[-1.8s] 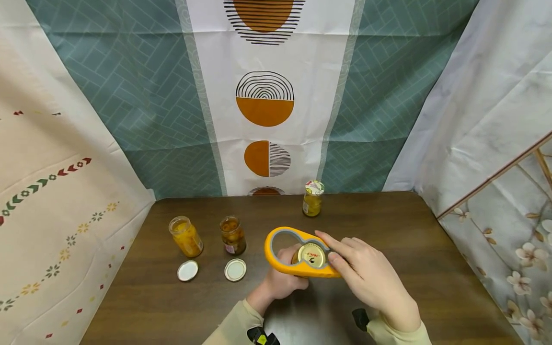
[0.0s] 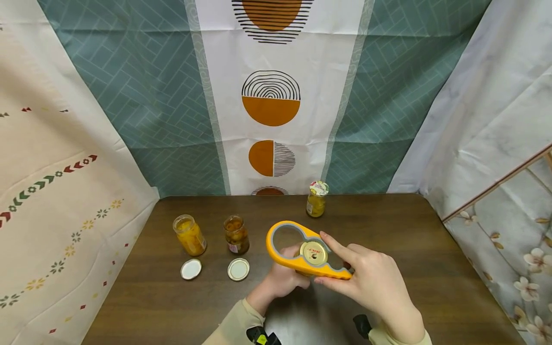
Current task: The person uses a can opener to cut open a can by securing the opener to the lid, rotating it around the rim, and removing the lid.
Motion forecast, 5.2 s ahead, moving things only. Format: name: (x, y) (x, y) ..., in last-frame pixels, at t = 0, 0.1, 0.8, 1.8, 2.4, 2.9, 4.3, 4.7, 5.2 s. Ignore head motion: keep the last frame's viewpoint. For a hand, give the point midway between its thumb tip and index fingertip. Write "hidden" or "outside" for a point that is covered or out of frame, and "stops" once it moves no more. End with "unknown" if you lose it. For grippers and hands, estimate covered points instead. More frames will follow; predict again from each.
orange and gray jar opener: (308, 250) (308, 251) (310, 258) (309, 270) (310, 265) (319, 255) (326, 246) stops
glass jar of yellow-orange preserves: (304, 262) (303, 262) (310, 276) (307, 285) (308, 286) (305, 265) (281, 236) (280, 230) (280, 227)
gold metal lid with white underside: (314, 253) (314, 254) (315, 261) (314, 271) (317, 267) (326, 258) (332, 249) stops
left hand: (310, 270) (310, 271) (311, 284) (310, 294) (313, 294) (316, 275) (291, 236) (290, 230) (287, 228)
right hand: (316, 260) (317, 261) (319, 267) (319, 275) (322, 272) (331, 262) (336, 255) stops

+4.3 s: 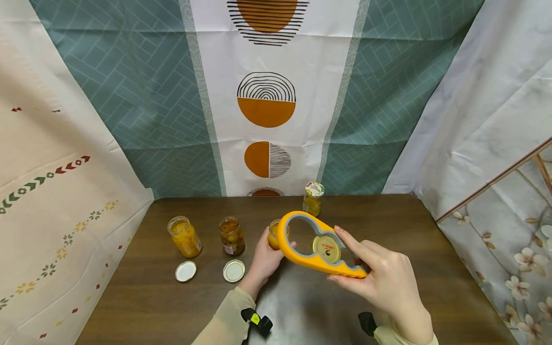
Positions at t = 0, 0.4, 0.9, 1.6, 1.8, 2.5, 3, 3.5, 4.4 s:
left hand: (287, 237) (285, 231) (283, 229) (277, 218) (275, 215) (305, 236) (315, 242) (316, 243) (317, 247)

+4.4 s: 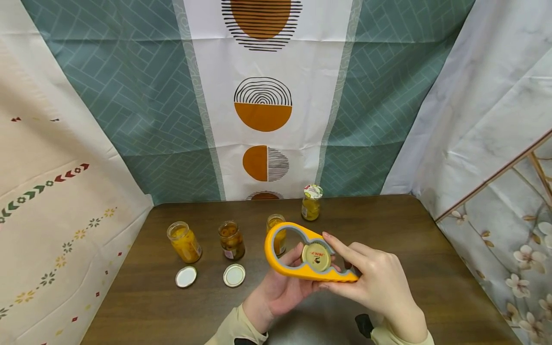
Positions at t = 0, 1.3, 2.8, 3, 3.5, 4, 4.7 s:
orange and gray jar opener: (310, 254) (314, 252) (327, 242) (328, 242) (328, 242) (329, 243) (356, 231)
gold metal lid with white underside: (316, 256) (311, 250) (295, 267) (293, 268) (286, 273) (284, 274) hidden
left hand: (315, 249) (307, 250) (300, 268) (296, 270) (281, 278) (283, 275) (315, 223)
right hand: (321, 262) (326, 261) (338, 251) (338, 251) (339, 251) (341, 253) (367, 242)

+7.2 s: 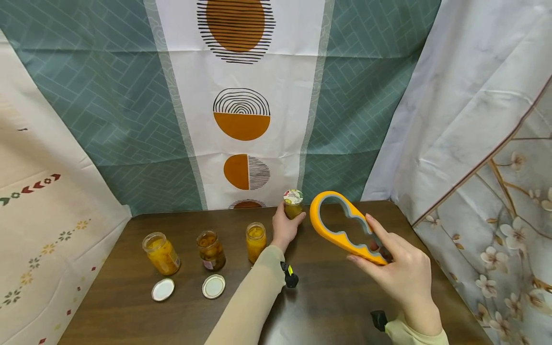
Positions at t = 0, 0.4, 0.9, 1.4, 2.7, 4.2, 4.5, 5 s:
orange and gray jar opener: (348, 229) (340, 229) (314, 235) (286, 238) (282, 249) (279, 248) (279, 255) (281, 253)
glass jar of green pickles: (292, 208) (296, 222) (279, 251) (271, 261) (276, 265) (268, 274) (267, 270) (270, 263)
white lid with colorful print: (293, 196) (296, 206) (281, 231) (277, 241) (284, 251) (275, 249) (275, 256) (279, 252)
left hand: (293, 207) (303, 220) (285, 245) (282, 256) (286, 265) (281, 274) (285, 269) (283, 267)
right hand: (358, 239) (350, 240) (324, 244) (295, 248) (295, 249) (284, 257) (295, 247) (293, 248)

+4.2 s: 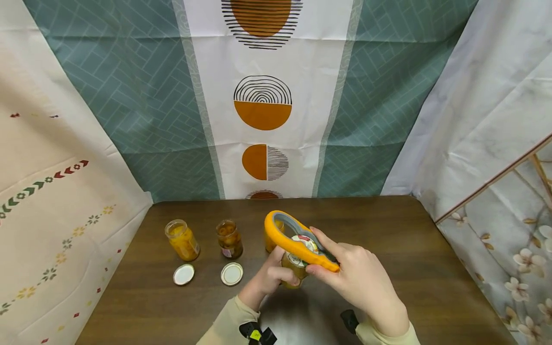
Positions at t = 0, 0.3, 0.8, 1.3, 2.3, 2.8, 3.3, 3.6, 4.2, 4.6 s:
orange and gray jar opener: (301, 241) (301, 248) (302, 247) (306, 252) (304, 254) (304, 250) (300, 251) (303, 251) (304, 245) (301, 243)
glass jar of green pickles: (294, 269) (296, 265) (297, 260) (300, 263) (299, 262) (297, 258) (293, 257) (296, 258) stops
white lid with colorful print: (304, 245) (307, 252) (309, 250) (312, 255) (310, 256) (311, 253) (307, 251) (310, 253) (310, 246) (308, 246)
left hand: (301, 267) (305, 262) (303, 260) (308, 264) (306, 265) (307, 261) (302, 261) (304, 262) (307, 257) (307, 258)
right hand: (306, 251) (317, 241) (315, 242) (315, 246) (311, 245) (311, 237) (305, 234) (308, 233) (311, 228) (307, 241)

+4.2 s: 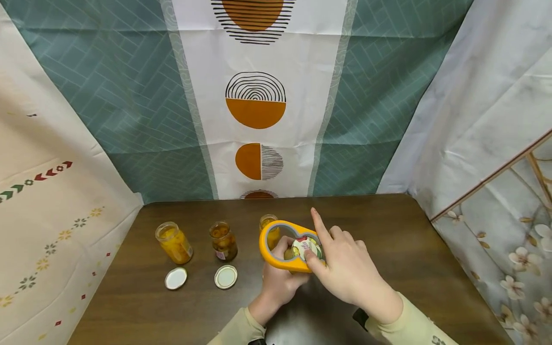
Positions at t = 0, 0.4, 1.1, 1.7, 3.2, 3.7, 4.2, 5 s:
orange and gray jar opener: (299, 248) (296, 246) (296, 249) (294, 254) (291, 288) (290, 295) (293, 302) (316, 261)
glass jar of green pickles: (295, 258) (293, 259) (293, 262) (292, 267) (285, 300) (286, 306) (289, 313) (307, 266)
white lid with colorful print: (306, 249) (304, 249) (303, 252) (302, 257) (300, 281) (299, 288) (301, 295) (322, 258)
left hand: (303, 260) (303, 261) (301, 265) (301, 267) (293, 298) (292, 304) (293, 311) (315, 271)
right hand: (307, 231) (303, 244) (303, 252) (304, 256) (299, 278) (298, 285) (301, 292) (327, 256)

